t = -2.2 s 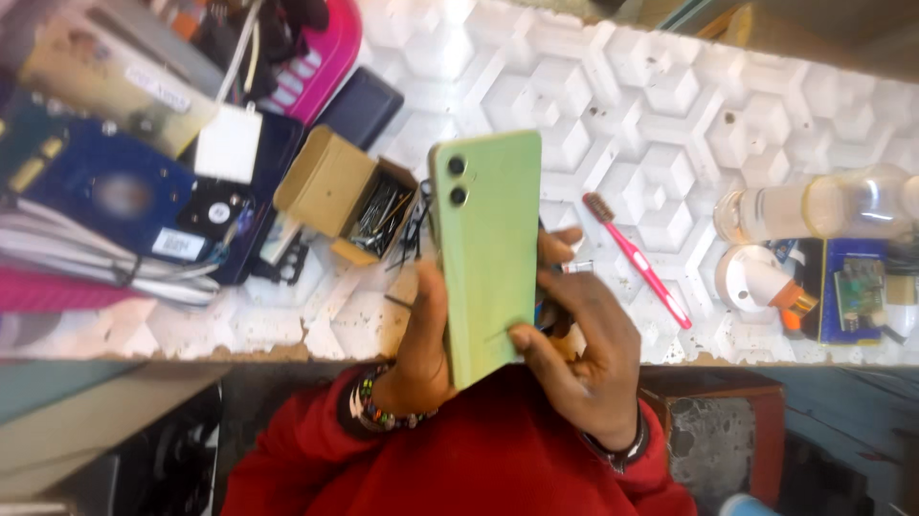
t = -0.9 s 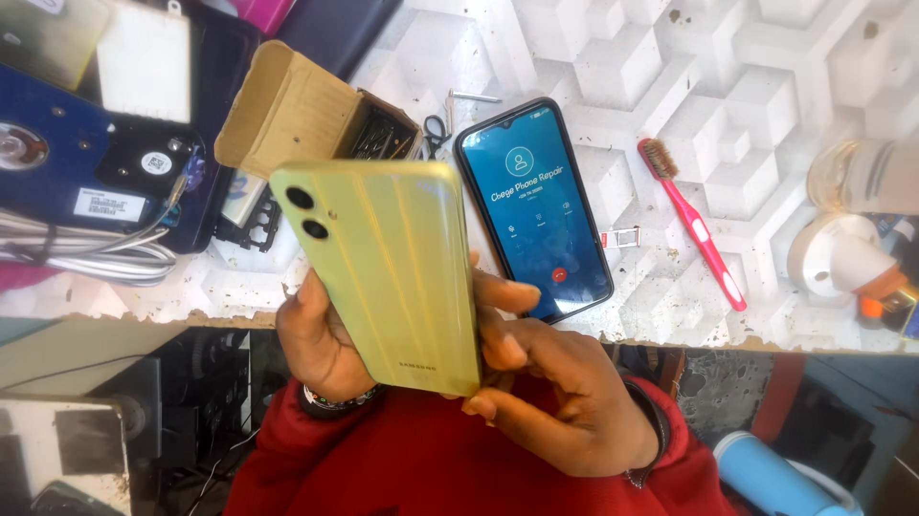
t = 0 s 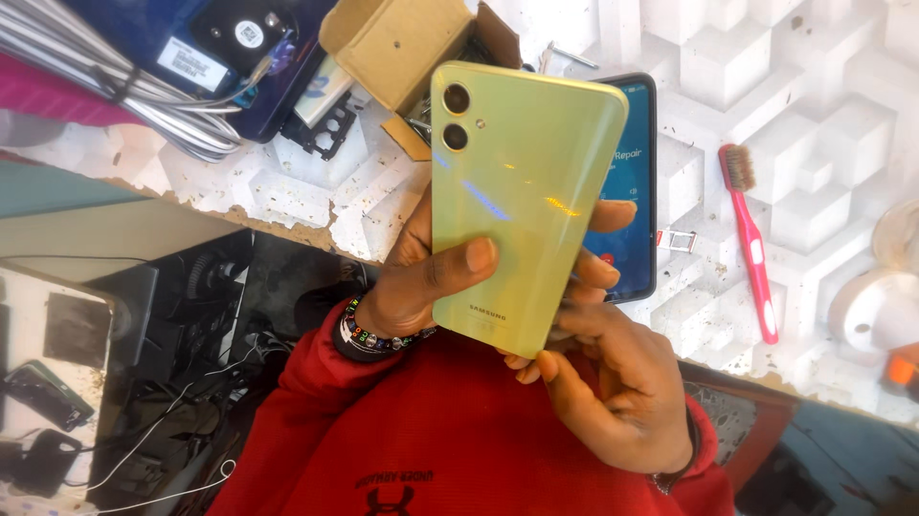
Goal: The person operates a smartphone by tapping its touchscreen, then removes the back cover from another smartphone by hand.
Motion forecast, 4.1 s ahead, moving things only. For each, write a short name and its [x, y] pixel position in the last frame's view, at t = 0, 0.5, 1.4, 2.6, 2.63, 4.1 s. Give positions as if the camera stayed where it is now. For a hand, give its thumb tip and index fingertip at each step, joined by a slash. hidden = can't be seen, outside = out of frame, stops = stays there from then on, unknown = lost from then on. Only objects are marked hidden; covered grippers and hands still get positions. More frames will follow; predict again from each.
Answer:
light green Samsung smartphone: [514, 205] [509, 251] [501, 388] [543, 367] [542, 367] [562, 399]
left hand: [489, 238]/[556, 152] [466, 271]/[556, 219] [426, 312]/[524, 331] [519, 293]/[558, 261] [520, 294]/[558, 262] [545, 328]/[585, 280]
right hand: [547, 361]/[537, 329] [532, 401]/[541, 361] [548, 471]/[561, 442] [539, 463]/[580, 415] [538, 467]/[579, 416] [655, 454]/[664, 425]

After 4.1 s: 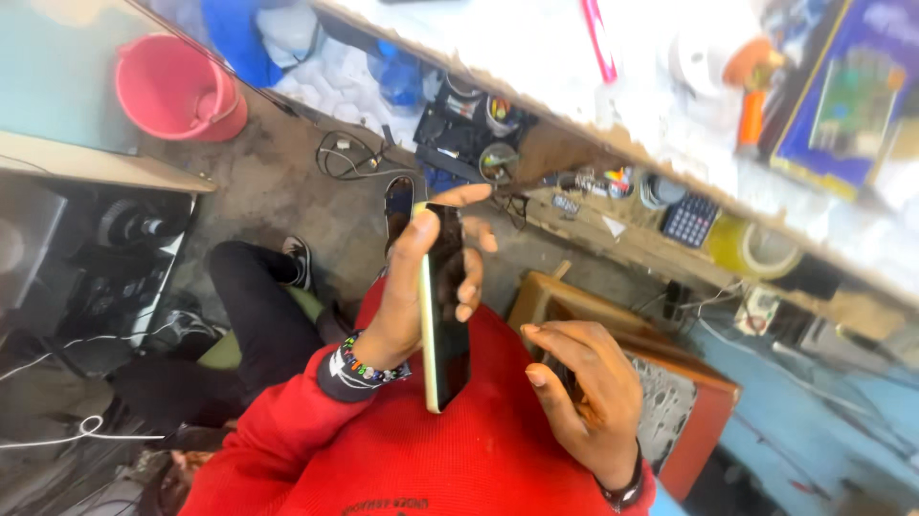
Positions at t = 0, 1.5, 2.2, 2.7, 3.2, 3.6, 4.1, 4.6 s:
light green Samsung smartphone: [444, 305] outside outside outside outside [601, 76] [586, 11] outside
left hand: [431, 212]/[483, 191] outside outside outside outside outside outside/[612, 102] outside
right hand: [529, 363]/[540, 332] [591, 63]/[661, 31] [716, 125]/[668, 137] [668, 69]/[672, 87] [511, 111]/[555, 54] [628, 199]/[665, 140] [593, 40]/outside [642, 74]/[648, 71]

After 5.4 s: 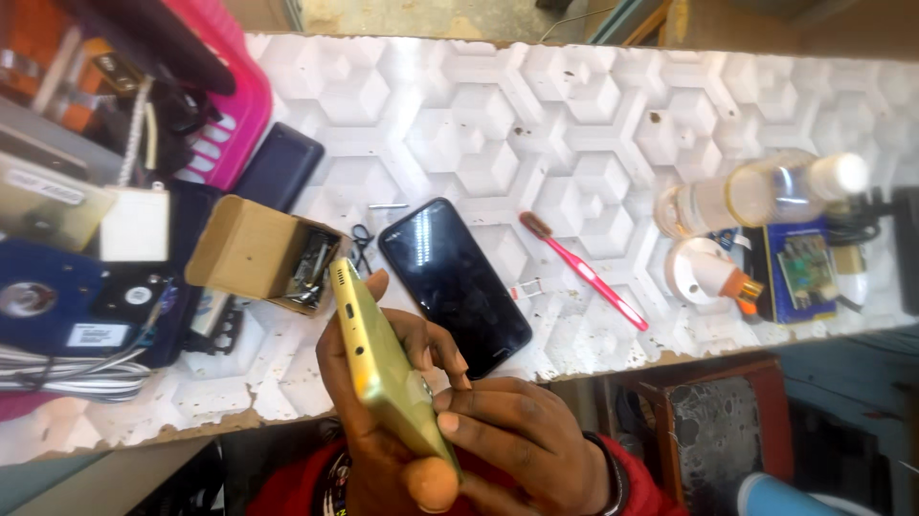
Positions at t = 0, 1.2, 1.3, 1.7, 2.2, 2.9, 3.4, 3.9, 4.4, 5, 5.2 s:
light green Samsung smartphone: [391, 376] [558, 510] [517, 505] [355, 489] [341, 470] [329, 462] [310, 514] [341, 510] [364, 507] [405, 513] [406, 499]
left hand: [384, 377]/[374, 286] outside/[521, 507] outside/[491, 443] [355, 505]/[355, 456] [338, 482]/[337, 448] [326, 482]/[314, 440] outside/[315, 443] outside/[325, 444] outside/[342, 443] outside/[370, 451] outside/[381, 448]
right hand: [444, 472]/[450, 417] [578, 486]/[571, 467] [549, 504]/[535, 477] outside outside/[383, 502] outside/[377, 481] outside [433, 511]/[414, 482] outside/[430, 488] outside outside/[489, 510]

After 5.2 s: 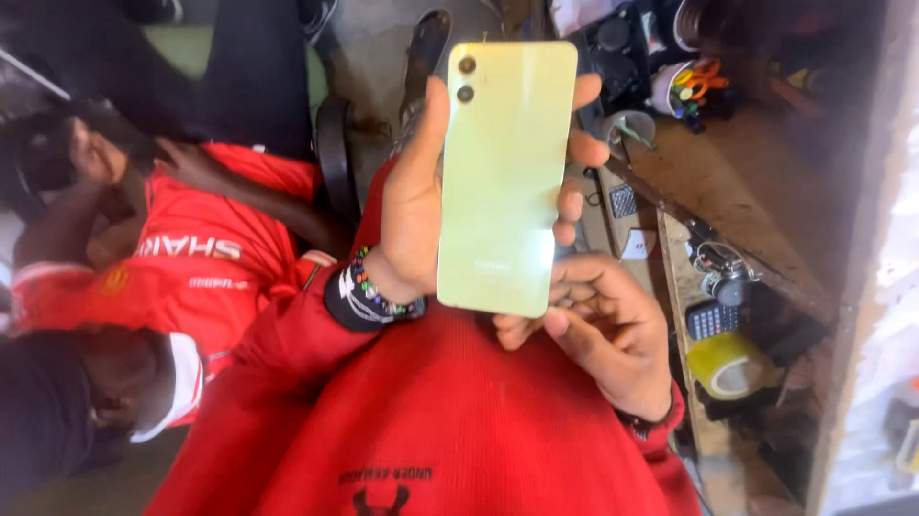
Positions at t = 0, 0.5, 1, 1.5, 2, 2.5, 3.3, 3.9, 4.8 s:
light green Samsung smartphone: [505, 178] [515, 169] [556, 144] [552, 145] [510, 168] [562, 87] outside outside outside
left hand: [424, 77]/[567, 107] [437, 56]/[584, 100] [494, 16]/[636, 96] [508, 6]/[645, 92] [496, 18]/[630, 139] outside/[686, 70] outside outside outside
right hand: [554, 316]/[540, 287] [546, 311]/[537, 276] [541, 310]/[542, 271] [562, 289]/[551, 271] [495, 309]/[496, 280] [611, 318]/[632, 300] outside outside outside

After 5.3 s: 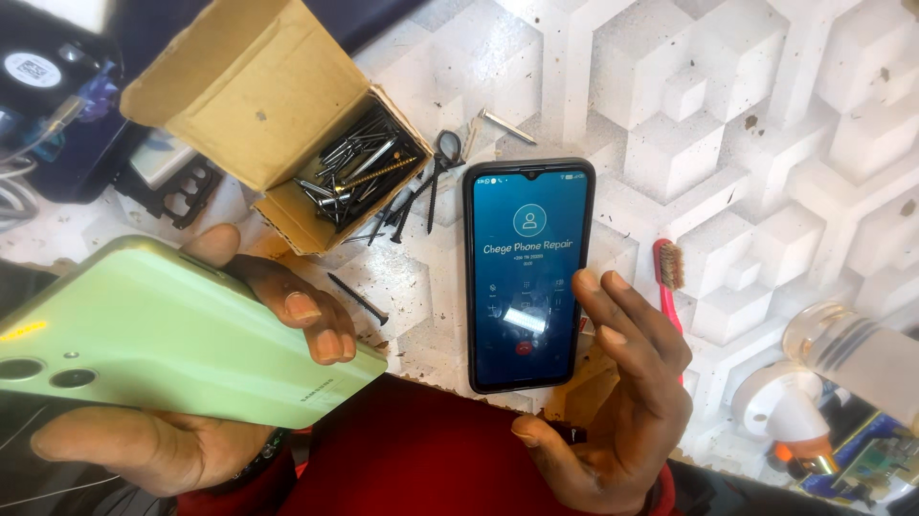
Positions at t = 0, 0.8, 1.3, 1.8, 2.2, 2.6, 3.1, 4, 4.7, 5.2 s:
light green Samsung smartphone: [175, 341] [175, 347] [214, 337] [362, 485] [438, 465] [421, 366] [300, 371] [111, 504] [132, 478] [154, 440]
left hand: [23, 441]/[223, 243] [34, 441]/[225, 247] [39, 408]/[276, 222] [73, 450]/[514, 360] outside/[558, 353] [280, 381]/[504, 383] unknown
right hand: [507, 414]/[609, 319] [580, 439]/[655, 382] [674, 472]/[736, 423] outside outside/[486, 440] outside/[428, 459] [361, 409]/[376, 358] outside/[187, 483] outside/[205, 457] [237, 476]/[181, 383]

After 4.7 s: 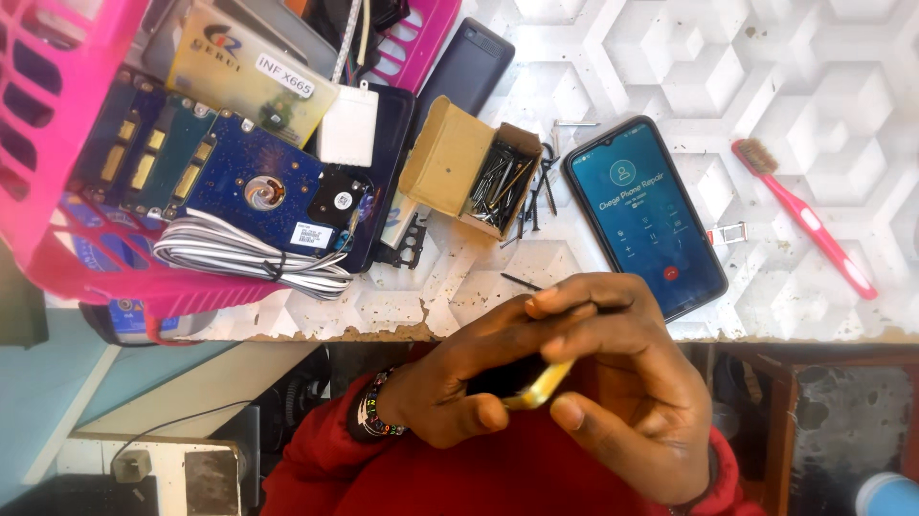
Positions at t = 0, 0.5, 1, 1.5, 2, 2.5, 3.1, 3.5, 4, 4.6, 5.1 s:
light green Samsung smartphone: [524, 378] [516, 371] [517, 369] [520, 370] [518, 374] [517, 370] [521, 377] [531, 392] [526, 389] [498, 352] [501, 346]
left hand: [492, 419]/[565, 334] [452, 414]/[543, 335] [450, 413]/[546, 348] [457, 419]/[534, 338] [453, 419]/[530, 347] [453, 414]/[530, 349] [457, 421]/[533, 350] [472, 439]/[544, 376] [463, 432]/[547, 376] [440, 288]/[561, 353] [448, 287]/[564, 342]
right hand: [560, 401]/[563, 348] [584, 354]/[528, 324] [596, 345]/[541, 345] [593, 339]/[547, 343] [573, 357]/[546, 342] [600, 335]/[545, 342] [606, 334]/[547, 350] [619, 341]/[564, 367] [601, 369]/[564, 368] [609, 338]/[583, 316] [608, 336]/[582, 308]

